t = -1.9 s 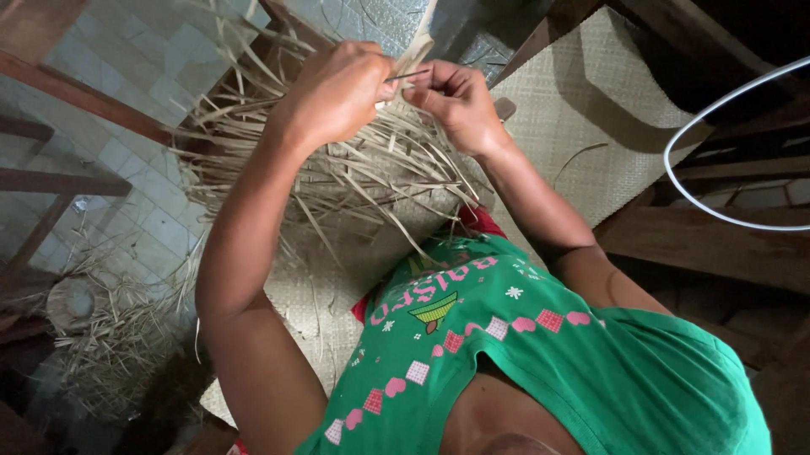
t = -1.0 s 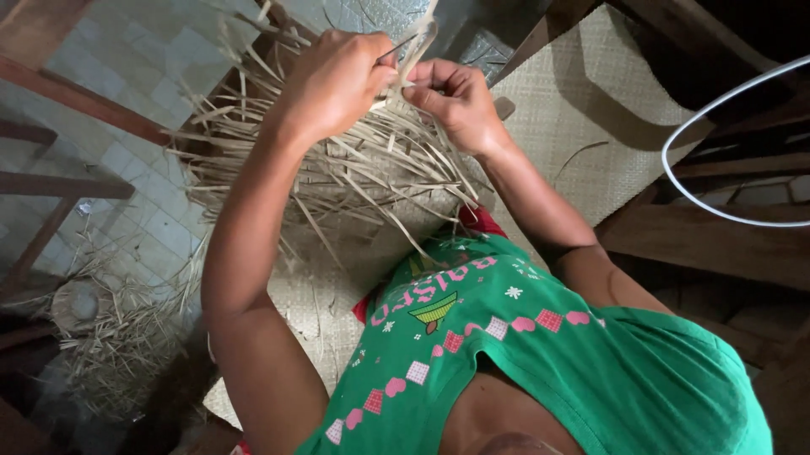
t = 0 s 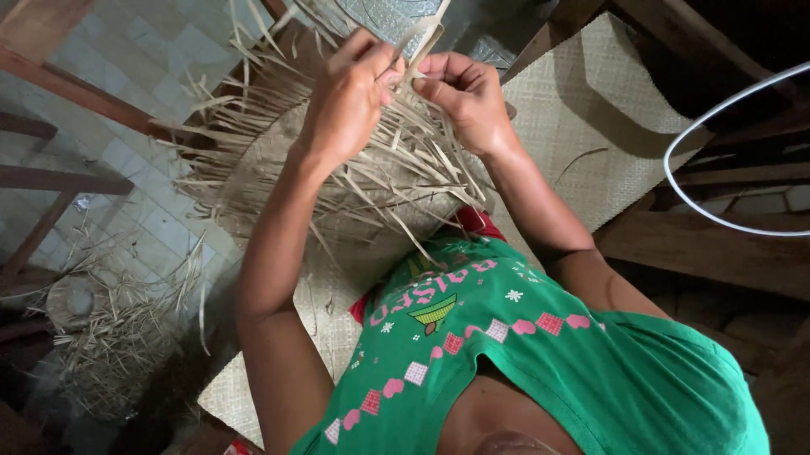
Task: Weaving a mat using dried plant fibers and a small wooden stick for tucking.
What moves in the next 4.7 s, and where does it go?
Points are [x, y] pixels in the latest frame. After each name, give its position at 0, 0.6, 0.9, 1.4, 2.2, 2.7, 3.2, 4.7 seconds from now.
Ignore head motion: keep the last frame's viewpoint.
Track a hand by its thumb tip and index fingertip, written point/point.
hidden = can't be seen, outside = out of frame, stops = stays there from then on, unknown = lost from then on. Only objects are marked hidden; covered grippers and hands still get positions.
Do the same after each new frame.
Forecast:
partly woven fiber mat with loose strands: [354, 174] [351, 175] [348, 180] [343, 179] [347, 184] [315, 170] [323, 170] [327, 177]
thin dark tucking stick: [395, 57] [394, 61] [389, 57] [393, 67] [393, 109] [393, 137] hidden [411, 124]
left hand: [386, 78]/[401, 70] [394, 81]/[395, 76] [401, 80]/[393, 84] [391, 92]/[385, 102] [401, 80]/[396, 87] [411, 105]/[397, 100] [400, 113]/[400, 110] [408, 104]/[406, 106]
right hand: [416, 84]/[412, 70] [416, 89]/[414, 74] [415, 90]/[411, 72] [411, 103]/[409, 81] [412, 99]/[410, 80] [422, 89]/[423, 77] [427, 81]/[430, 65] [422, 90]/[431, 72]

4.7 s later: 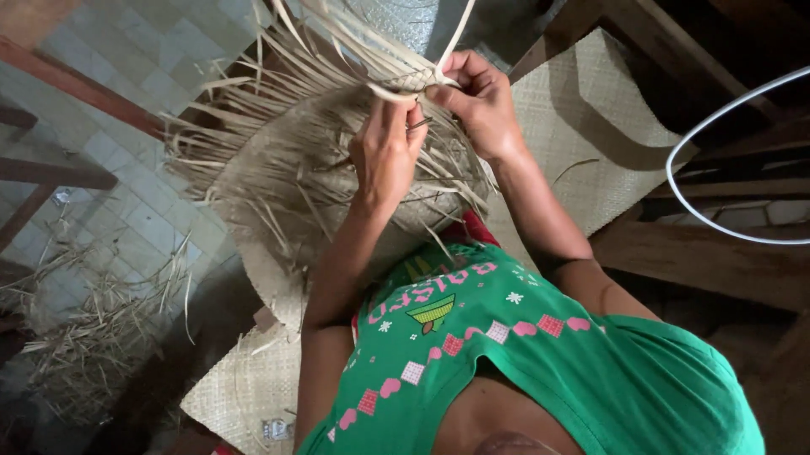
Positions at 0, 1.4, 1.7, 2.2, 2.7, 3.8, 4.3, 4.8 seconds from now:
partly woven fiber mat with loose strands: [329, 174] [331, 170] [305, 175] [350, 183] [339, 176] [331, 170] [308, 174] [308, 172]
thin dark tucking stick: [415, 125] hidden [363, 118] [378, 94] [435, 172] hidden hidden [362, 89]
left hand: [413, 105]/[411, 107] [421, 111]/[415, 105] [371, 97]/[375, 81] [369, 71]/[370, 74] [436, 137]/[441, 118] [412, 132]/[424, 115] [376, 86]/[377, 78] [393, 89]/[382, 101]
right hand: [427, 92]/[437, 74] [431, 91]/[441, 62] [435, 95]/[440, 60] [422, 105]/[427, 76] [436, 93]/[437, 87] [432, 107]/[436, 93] [429, 111]/[430, 98] [434, 108]/[432, 89]

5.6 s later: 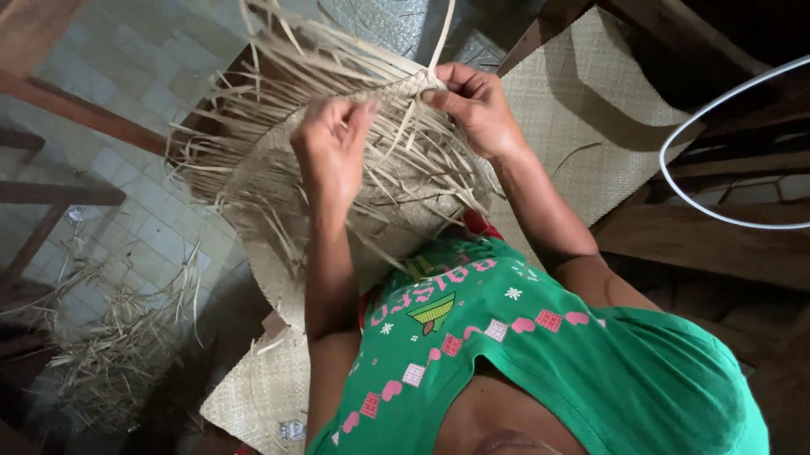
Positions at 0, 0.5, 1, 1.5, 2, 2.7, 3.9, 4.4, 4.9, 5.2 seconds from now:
partly woven fiber mat with loose strands: [301, 177] [330, 175] [330, 180] [329, 170] [330, 168] [329, 162] [321, 164] [326, 163] [325, 166] [318, 165]
thin dark tucking stick: [352, 141] [355, 169] [374, 194] hidden hidden [351, 153] hidden hidden hidden hidden
left hand: [371, 106]/[360, 125] [405, 125]/[418, 105] [412, 155]/[438, 115] [420, 132]/[414, 125] [428, 131]/[435, 123] [426, 106]/[439, 98] [383, 123]/[401, 104] [411, 136]/[434, 115] [424, 122]/[402, 88] [375, 94]/[387, 79]
right hand: [426, 96]/[423, 85] [430, 95]/[432, 87] [425, 101]/[428, 89] [432, 83]/[436, 71] [434, 81]/[436, 73] [428, 81]/[432, 82] [423, 84]/[432, 78] [426, 82]/[433, 76] [418, 96]/[416, 84] [421, 92]/[420, 88]

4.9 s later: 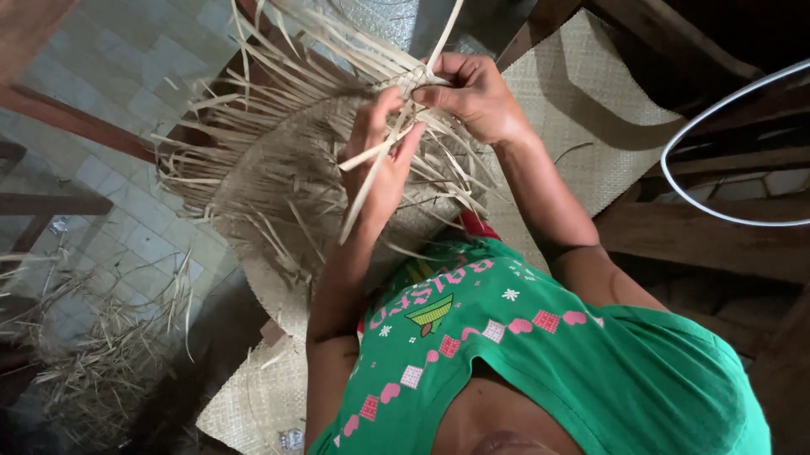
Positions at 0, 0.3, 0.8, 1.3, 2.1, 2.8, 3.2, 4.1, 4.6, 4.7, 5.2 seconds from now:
thin dark tucking stick: hidden hidden hidden [387, 118] hidden hidden hidden hidden [346, 198] [345, 200] [344, 206]
left hand: [421, 124]/[399, 91] [372, 98]/[383, 83] [379, 94]/[379, 79] [416, 114]/[410, 92] [397, 78]/[396, 70] [404, 135]/[431, 114] [389, 140]/[394, 110] [378, 141]/[389, 97] [434, 162]/[394, 140] [413, 148]/[396, 145] [394, 134]/[403, 117]

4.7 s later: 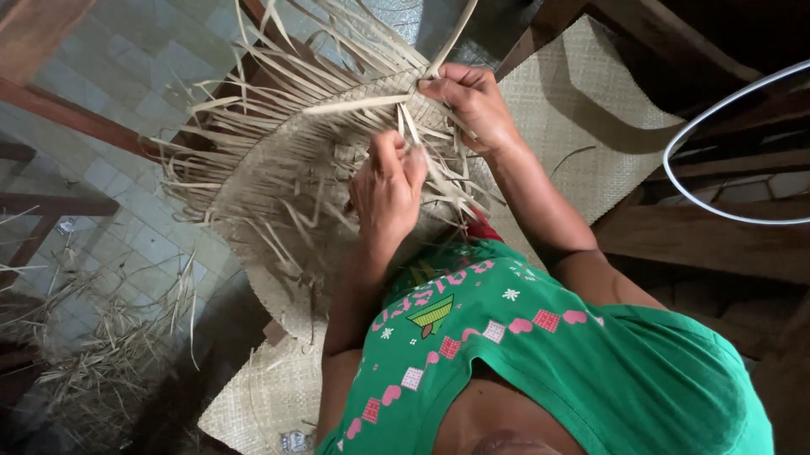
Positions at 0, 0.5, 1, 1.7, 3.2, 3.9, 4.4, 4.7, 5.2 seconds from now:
partly woven fiber mat with loose strands: [323, 174] [324, 175] [324, 175] [324, 173] [318, 179] [316, 180] [351, 184] [322, 148] [347, 178]
thin dark tucking stick: [350, 200] [349, 207] [347, 213] [347, 212] hidden hidden [363, 76] hidden hidden
left hand: [418, 150]/[400, 146] [398, 136]/[407, 119] [377, 146]/[395, 117] [397, 133]/[398, 122] [386, 144]/[391, 126] [383, 89]/[398, 78] [411, 110]/[393, 81] [401, 177]/[399, 175] [391, 61]/[392, 61]
right hand: [421, 87]/[426, 96] [422, 88]/[424, 93] [419, 91]/[431, 99] [421, 85]/[419, 83] [406, 100]/[404, 93] [406, 97]/[406, 91] [404, 95]/[401, 84] [407, 75]/[406, 64] [403, 75]/[403, 66]

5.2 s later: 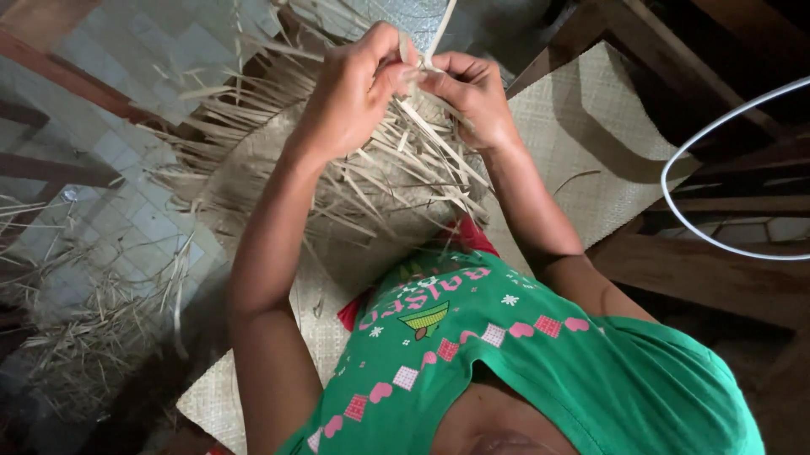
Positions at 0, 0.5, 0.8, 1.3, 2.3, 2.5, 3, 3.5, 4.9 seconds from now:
thin dark tucking stick: hidden hidden hidden [404, 73] [415, 81] [418, 77] [415, 86] [416, 80] [422, 67]
left hand: [408, 66]/[408, 65] [440, 141]/[428, 149] [425, 81]/[417, 96] [405, 63]/[412, 64] [400, 74]/[410, 69] [407, 76]/[410, 64] [419, 94]/[417, 69] [412, 95]/[402, 88] [420, 88]/[411, 67]
right hand: [419, 80]/[420, 71] [423, 69]/[426, 68] [429, 73]/[428, 75] [426, 73]/[426, 72] [427, 79]/[424, 75] [431, 78]/[426, 78] [434, 75]/[430, 80] [428, 80]/[419, 81] [429, 70]/[426, 77]

